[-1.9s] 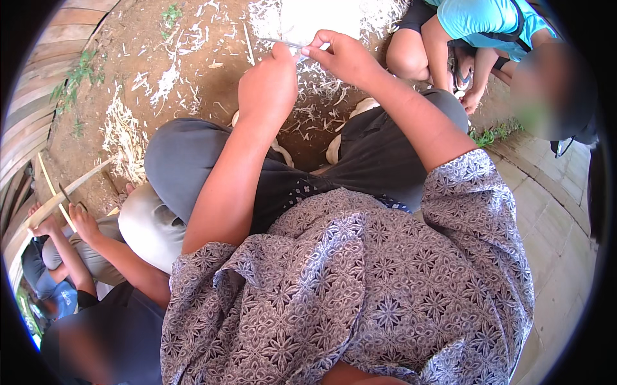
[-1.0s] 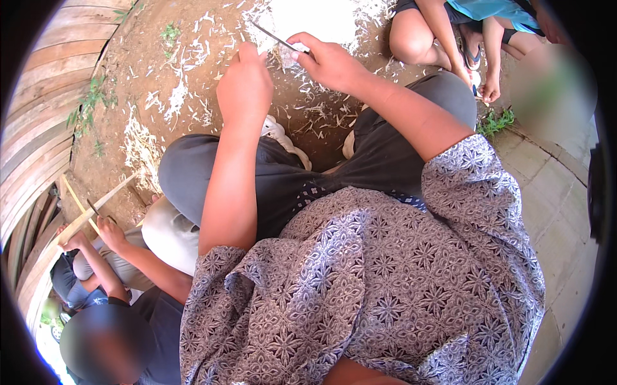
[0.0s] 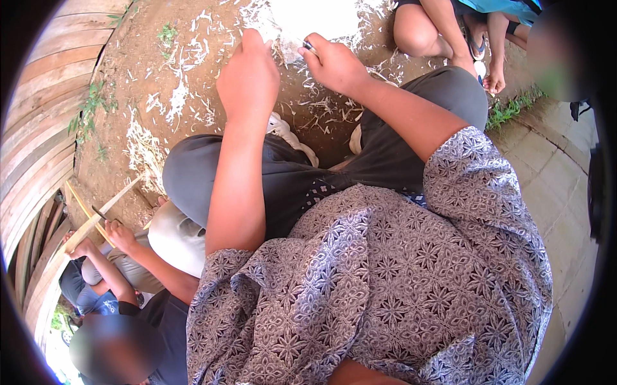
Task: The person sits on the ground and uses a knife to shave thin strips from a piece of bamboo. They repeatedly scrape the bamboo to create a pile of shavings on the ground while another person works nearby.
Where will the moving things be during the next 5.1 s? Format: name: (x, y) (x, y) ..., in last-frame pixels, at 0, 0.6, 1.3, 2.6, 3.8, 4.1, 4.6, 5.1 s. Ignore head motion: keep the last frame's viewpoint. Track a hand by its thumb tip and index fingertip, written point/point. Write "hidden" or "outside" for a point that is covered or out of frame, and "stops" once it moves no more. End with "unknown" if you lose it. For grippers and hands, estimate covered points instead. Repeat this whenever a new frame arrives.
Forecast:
curved knife with wooden handle: (302, 40) (301, 40) (321, 32) (312, 28) (319, 26) (307, 21) (326, 27) (321, 18)
left hand: (270, 44)/(256, 45) (266, 45)/(253, 48) (271, 55)/(259, 62) (298, 57)/(281, 69) (291, 54)/(275, 67) (299, 55)/(282, 67) (297, 61)/(285, 69) (288, 67)/(284, 70)
right hand: (304, 52)/(313, 50) (305, 50)/(313, 49) (322, 39)/(330, 37) (321, 36)/(329, 34) (324, 36)/(333, 32) (317, 33)/(326, 30) (330, 33)/(338, 29) (329, 27)/(336, 25)

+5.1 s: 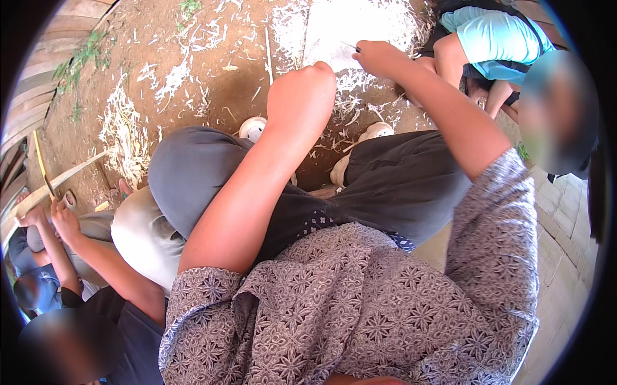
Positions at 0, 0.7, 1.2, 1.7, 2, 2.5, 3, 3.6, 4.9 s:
curved knife with wooden handle: (354, 47) (344, 49) (347, 49) (346, 50) (342, 47) (344, 50) outside (387, 3) (340, 34)
pale bamboo strip: (306, 46) (314, 41) (317, 41) (316, 40) (309, 40) (313, 40) (367, 11) outside (330, 9)
left hand: (321, 83)/(315, 84) (328, 81)/(315, 83) (334, 74)/(313, 82) (333, 76)/(310, 85) (324, 75)/(304, 86) (331, 77)/(311, 85) (343, 86)/(341, 48) outside (308, 2)/outside
right hand: (358, 58)/(364, 58) (355, 59)/(355, 56) (356, 64)/(358, 61) (350, 64)/(356, 64) (345, 58)/(353, 59) (345, 57)/(352, 58) (368, 10)/(358, 14) (381, 11)/(369, 16) (341, 39)/(340, 56)

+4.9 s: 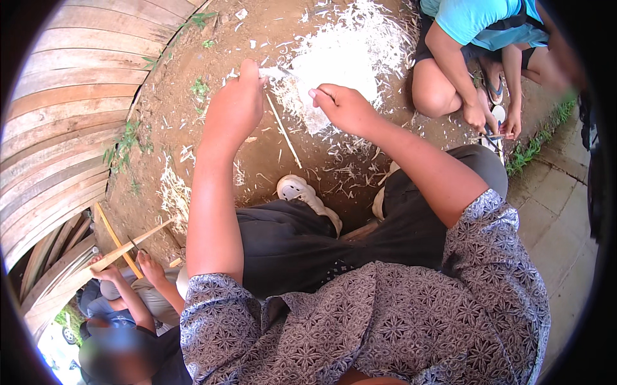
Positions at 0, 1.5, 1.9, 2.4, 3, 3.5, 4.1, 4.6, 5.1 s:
curved knife with wooden handle: (311, 87) (281, 79) (321, 85) (281, 72) (288, 72) (337, 91) (297, 85) (298, 83) (287, 72)
pale bamboo strip: (284, 74) (270, 75) (291, 74) (275, 73) (279, 70) (304, 78) (267, 70) (266, 69) (273, 69)
left hand: (263, 79)/(250, 79) (265, 75)/(251, 81) (279, 77)/(264, 82) (280, 76)/(265, 80) (279, 75)/(264, 76) (296, 81)/(279, 80) (256, 76)/(247, 78) (253, 71)/(244, 76) (260, 72)/(250, 77)
right hand: (313, 93)/(323, 106) (289, 84)/(297, 110) (318, 87)/(327, 112) (287, 79)/(291, 100) (297, 70)/(302, 96) (337, 87)/(344, 110) (297, 91)/(309, 113) (301, 91)/(313, 114) (294, 81)/(310, 108)

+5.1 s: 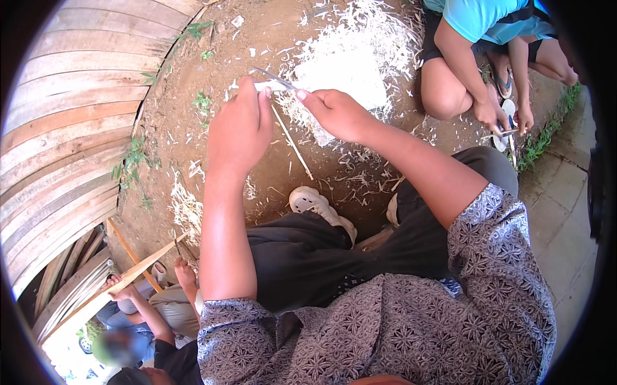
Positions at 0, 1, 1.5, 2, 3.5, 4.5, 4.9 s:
curved knife with wooden handle: (291, 87) (342, 96) (311, 88) (354, 114) (339, 87) (304, 88) (350, 96)
pale bamboo strip: (276, 86) (286, 80) (293, 81) (300, 86) (281, 82) (281, 83) (298, 76)
left hand: (262, 91)/(252, 96) (261, 85)/(250, 93) (286, 88)/(271, 90) (291, 87)/(277, 84) (265, 74)/(256, 78) (269, 76)/(257, 88) (288, 74)/(269, 81)
right hand: (299, 96)/(318, 122) (334, 96)/(346, 117) (319, 97)/(324, 107) (352, 110)/(359, 118) (337, 98)/(346, 103) (302, 97)/(314, 106) (346, 101)/(356, 108)

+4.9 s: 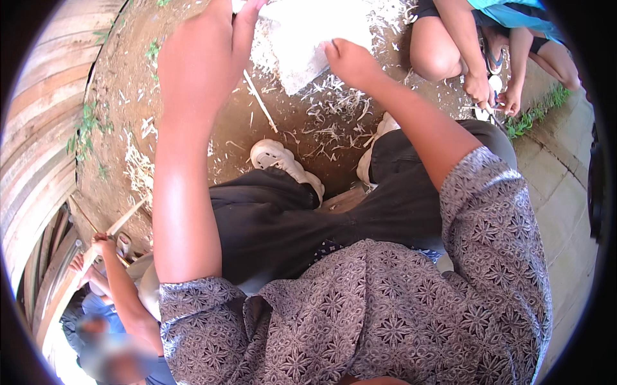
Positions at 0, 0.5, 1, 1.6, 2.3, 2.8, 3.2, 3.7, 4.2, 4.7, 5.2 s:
curved knife with wooden handle: (326, 40) (324, 50) (281, 33) (276, 30) (304, 26) (301, 47) (285, 22) (272, 10) (301, 29) (307, 24) (308, 26)
pale bamboo strip: (266, 10) (257, 13) (243, 13) (237, 12) (288, 7) (254, 4) (251, 1) (250, 1) (269, 4) (279, 2) (279, 1)
left hand: (254, 5)/(228, 17) (255, 6)/(228, 22) (229, 7)/(211, 31) (228, 2)/(211, 26) (299, 8)/(262, 17) outside/(218, 14) outside/(224, 14) outside/(227, 14) (258, 1)/(243, 13) outside/(253, 12) outside/(250, 11)
right hand: (321, 46)/(330, 55) (320, 49)/(330, 58) (279, 44)/(293, 55) (270, 41)/(288, 59) (302, 41)/(310, 52) (304, 57)/(316, 63) (295, 47)/(296, 32) (299, 33)/(281, 13) (320, 56)/(307, 28) (328, 57)/(312, 24) (327, 58)/(311, 27)

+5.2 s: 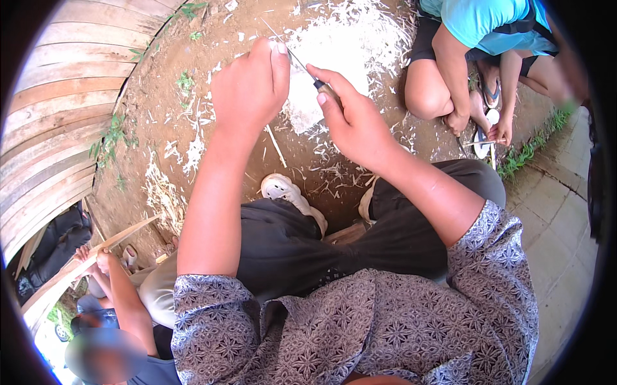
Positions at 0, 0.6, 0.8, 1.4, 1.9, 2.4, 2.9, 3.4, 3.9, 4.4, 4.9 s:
curved knife with wooden handle: (310, 75) (316, 80) (305, 73) (309, 72) (306, 69) (317, 76) (315, 79) (320, 85) (308, 67) (311, 65) (305, 62)
pale bamboo strip: (289, 54) (292, 58) (287, 55) (285, 54) (256, 46) (276, 63) (275, 71) (272, 69) (273, 66) (270, 75) (265, 68)
left hand: (278, 48)/(268, 60) (279, 52)/(266, 63) (275, 54)/(263, 64) (275, 49)/(265, 62) (256, 45)/(243, 36) (267, 50)/(265, 41) (266, 55)/(265, 50) (263, 52)/(261, 47) (267, 49)/(259, 47) (259, 53)/(253, 54) (254, 53)/(248, 54)
right hand: (323, 101)/(313, 76) (322, 98)/(314, 79) (317, 98)/(309, 77) (316, 92)/(311, 72) (314, 87)/(315, 74) (328, 100)/(331, 79) (322, 99)/(327, 83) (324, 95)/(332, 84) (317, 92)/(319, 74) (317, 94)/(322, 78) (313, 91)/(318, 75)

